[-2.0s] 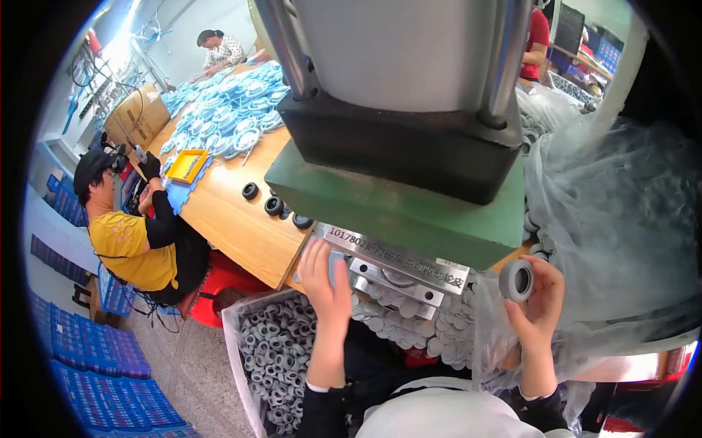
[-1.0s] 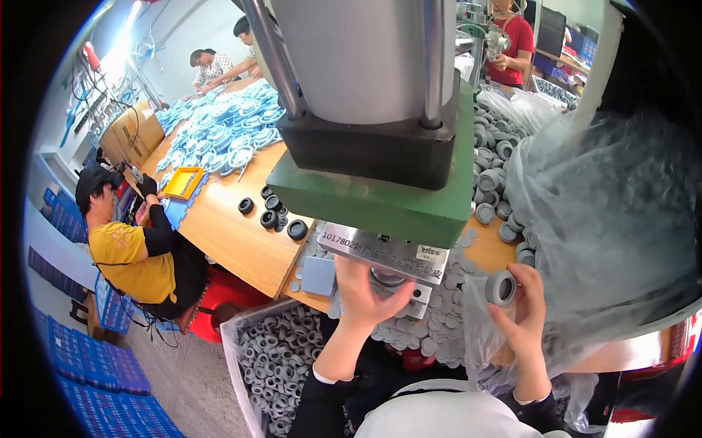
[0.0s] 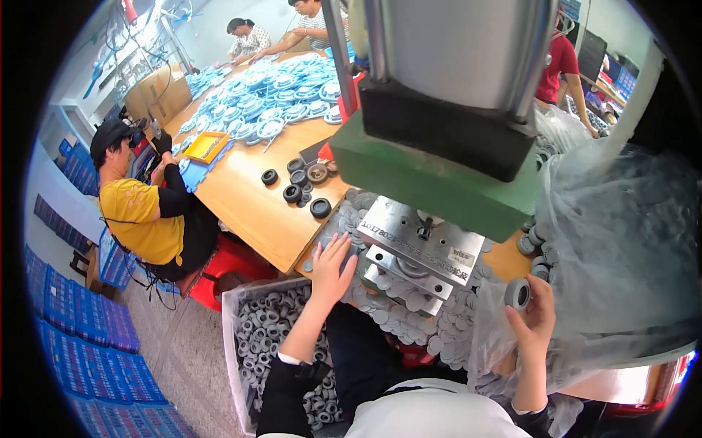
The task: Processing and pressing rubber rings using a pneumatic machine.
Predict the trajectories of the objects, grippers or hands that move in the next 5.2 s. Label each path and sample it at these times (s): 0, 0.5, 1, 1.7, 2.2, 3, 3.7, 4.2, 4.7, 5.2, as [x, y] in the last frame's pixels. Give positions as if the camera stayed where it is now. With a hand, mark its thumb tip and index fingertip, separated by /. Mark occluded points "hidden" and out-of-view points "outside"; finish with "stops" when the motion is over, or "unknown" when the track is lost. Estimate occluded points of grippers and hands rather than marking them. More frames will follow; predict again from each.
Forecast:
gray rubber ring: [518, 295] [475, 279] [410, 268] [409, 264] [409, 261] hidden hidden hidden hidden hidden
gray rubber ring: hidden hidden hidden [521, 281] [464, 277] [391, 270] [339, 298] [304, 316] hidden hidden
gray rubber ring: hidden hidden hidden hidden hidden [478, 243] [513, 289] [399, 276] [390, 274] hidden
left hand: [357, 264]/[352, 241] [425, 261]/[417, 244] [321, 276]/[303, 259] [347, 259]/[337, 241] [431, 251]/[413, 234] [345, 253]/[341, 240] [435, 247]/[419, 226] [313, 316]/[276, 306] [348, 255]/[343, 245] [359, 261]/[346, 241]
right hand: [508, 312]/[529, 279] [465, 303]/[487, 262] [414, 283]/[427, 256] [528, 291]/[531, 285] [462, 298]/[488, 260] [473, 256]/[489, 232] [499, 302]/[518, 269] [405, 282]/[415, 258] [477, 241]/[487, 224] [493, 244]/[510, 222]

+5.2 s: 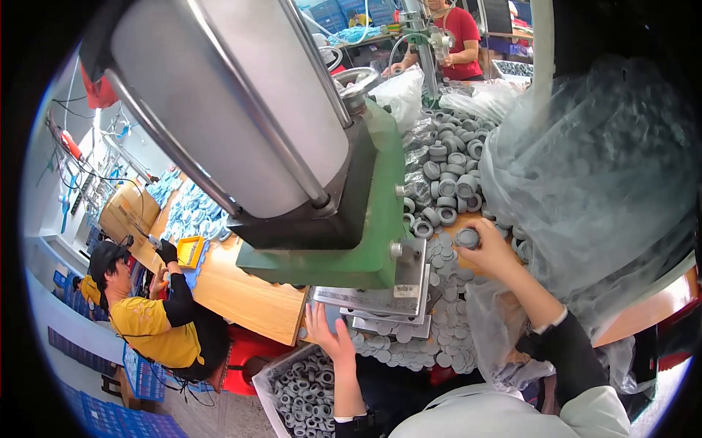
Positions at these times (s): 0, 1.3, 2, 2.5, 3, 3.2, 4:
gray rubber ring: [468, 238] [409, 270] [390, 298] [384, 296] [349, 344] hidden hidden
gray rubber ring: hidden hidden hidden [465, 234] [403, 301] [377, 308] hidden
left hand: [344, 314]/[326, 301] [327, 356]/[317, 349] [335, 312]/[328, 299] [399, 295]/[382, 278] [356, 337]/[335, 334] [320, 395]/[285, 402] [330, 308]/[317, 294]
right hand: [462, 247]/[469, 220] [397, 300]/[404, 279] [451, 232]/[455, 214] [456, 243]/[467, 230] [406, 315]/[414, 282] [380, 311]/[383, 287] [458, 232]/[457, 222]

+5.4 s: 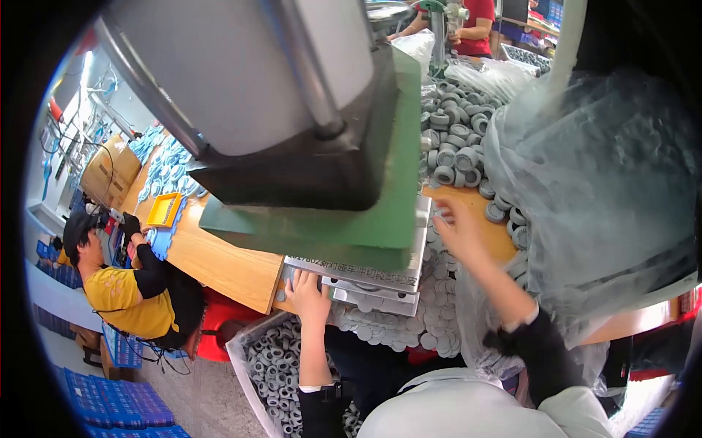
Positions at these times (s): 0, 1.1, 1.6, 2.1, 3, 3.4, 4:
gray rubber ring: [443, 215] [430, 266] [371, 272] [360, 280] [296, 348] hidden hidden
gray rubber ring: hidden hidden hidden [492, 201] [370, 285] [361, 283] hidden
left hand: [324, 285]/[318, 269] [389, 259]/[369, 244] [296, 330]/[268, 322] [323, 282]/[317, 267] [303, 344]/[271, 340] [317, 284]/[308, 268] [365, 280]/[338, 257]
right hand: [430, 221]/[435, 200] [426, 298]/[431, 253] [372, 290]/[374, 262] [490, 218]/[487, 208] [379, 292]/[384, 262] [417, 267]/[418, 250] [462, 235]/[471, 210]

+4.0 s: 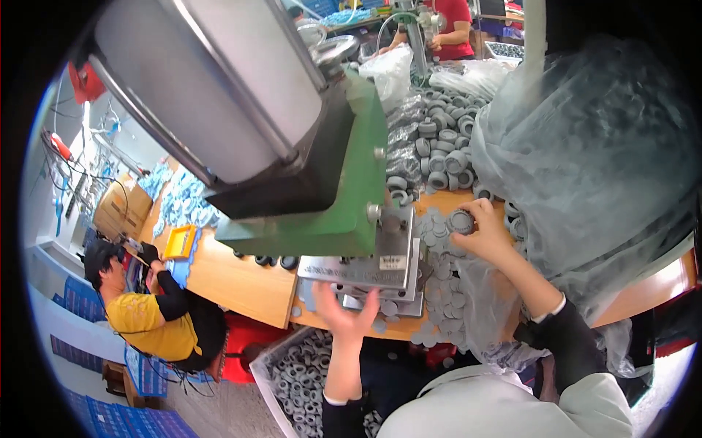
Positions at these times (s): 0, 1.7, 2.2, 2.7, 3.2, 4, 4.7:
gray rubber ring: [462, 221] [364, 290] [370, 279] hidden hidden hidden hidden
gray rubber ring: hidden [470, 181] [444, 272] [387, 288] [375, 286] [363, 287] hidden
gray rubber ring: hidden hidden hidden hidden hidden [470, 230] [371, 287]
left hand: [364, 287]/[338, 268] [346, 289]/[317, 266] [382, 270]/[363, 257] [306, 378]/[282, 386] [322, 310]/[311, 299] [384, 270]/[364, 255] [309, 325]/[283, 315]
right hand: [457, 236]/[463, 211] [462, 192]/[469, 173] [443, 287]/[435, 261] [389, 302]/[391, 283] [373, 294]/[370, 263] [461, 254]/[465, 216] [380, 294]/[384, 276]

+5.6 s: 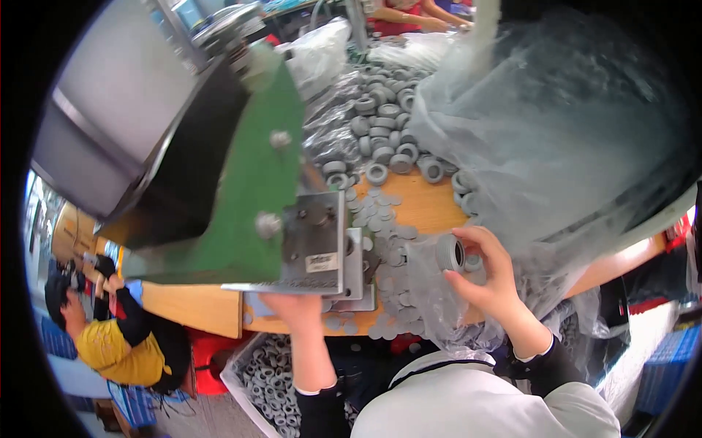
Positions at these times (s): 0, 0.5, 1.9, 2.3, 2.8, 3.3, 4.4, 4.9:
gray rubber ring: [282, 333] [269, 349] hidden hidden hidden hidden hidden hidden
gray rubber ring: [450, 253] hidden [311, 286] [309, 285] [319, 277] hidden hidden hidden
gray rubber ring: [473, 263] [473, 263] [475, 252] [479, 252] [435, 257] [313, 293] hidden hidden
gray rubber ring: hidden hidden hidden hidden hidden hidden [447, 248] [308, 298]
left hand: [314, 259]/[282, 249] [273, 345]/[234, 352] [321, 275]/[289, 258] [327, 267]/[301, 250] [340, 266]/[317, 255] [260, 365]/[233, 376] [311, 257]/[284, 245] [271, 366]/[242, 372]
right hand: [450, 275]/[457, 232] [317, 299]/[313, 266] [484, 271]/[484, 247] [476, 264]/[479, 236] [440, 280]/[437, 236] [312, 290]/[315, 271] [443, 275]/[446, 254] [321, 302]/[319, 270]

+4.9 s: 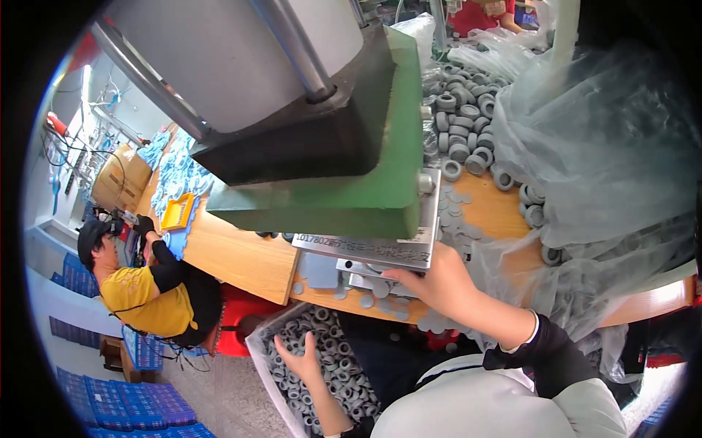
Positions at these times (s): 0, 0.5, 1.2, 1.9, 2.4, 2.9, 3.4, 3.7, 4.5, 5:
gray rubber ring: hidden hidden [504, 225] [393, 259] hidden hidden hidden hidden hidden hidden
gray rubber ring: hidden hidden hidden hidden [527, 192] [483, 236] [385, 269] [379, 267] hidden hidden
gray rubber ring: hidden hidden hidden hidden hidden [521, 199] [521, 199] [521, 199] [471, 238] [383, 262]
left hand: [307, 335]/[276, 335] [329, 271]/[330, 264] [391, 238]/[367, 223] [335, 292]/[307, 276] [342, 267]/[338, 254] [393, 237]/[366, 219] [309, 328]/[281, 328] [339, 268]/[334, 254] [394, 233]/[370, 216] [311, 343]/[281, 348]
right hand: [391, 276]/[395, 244] [506, 232]/[513, 219] [500, 239]/[514, 212] [401, 262]/[406, 241] [542, 204]/[534, 177] [486, 259]/[498, 212] [391, 267]/[393, 245] [449, 252]/[459, 217] [456, 273]/[464, 226] [393, 265]/[399, 245]

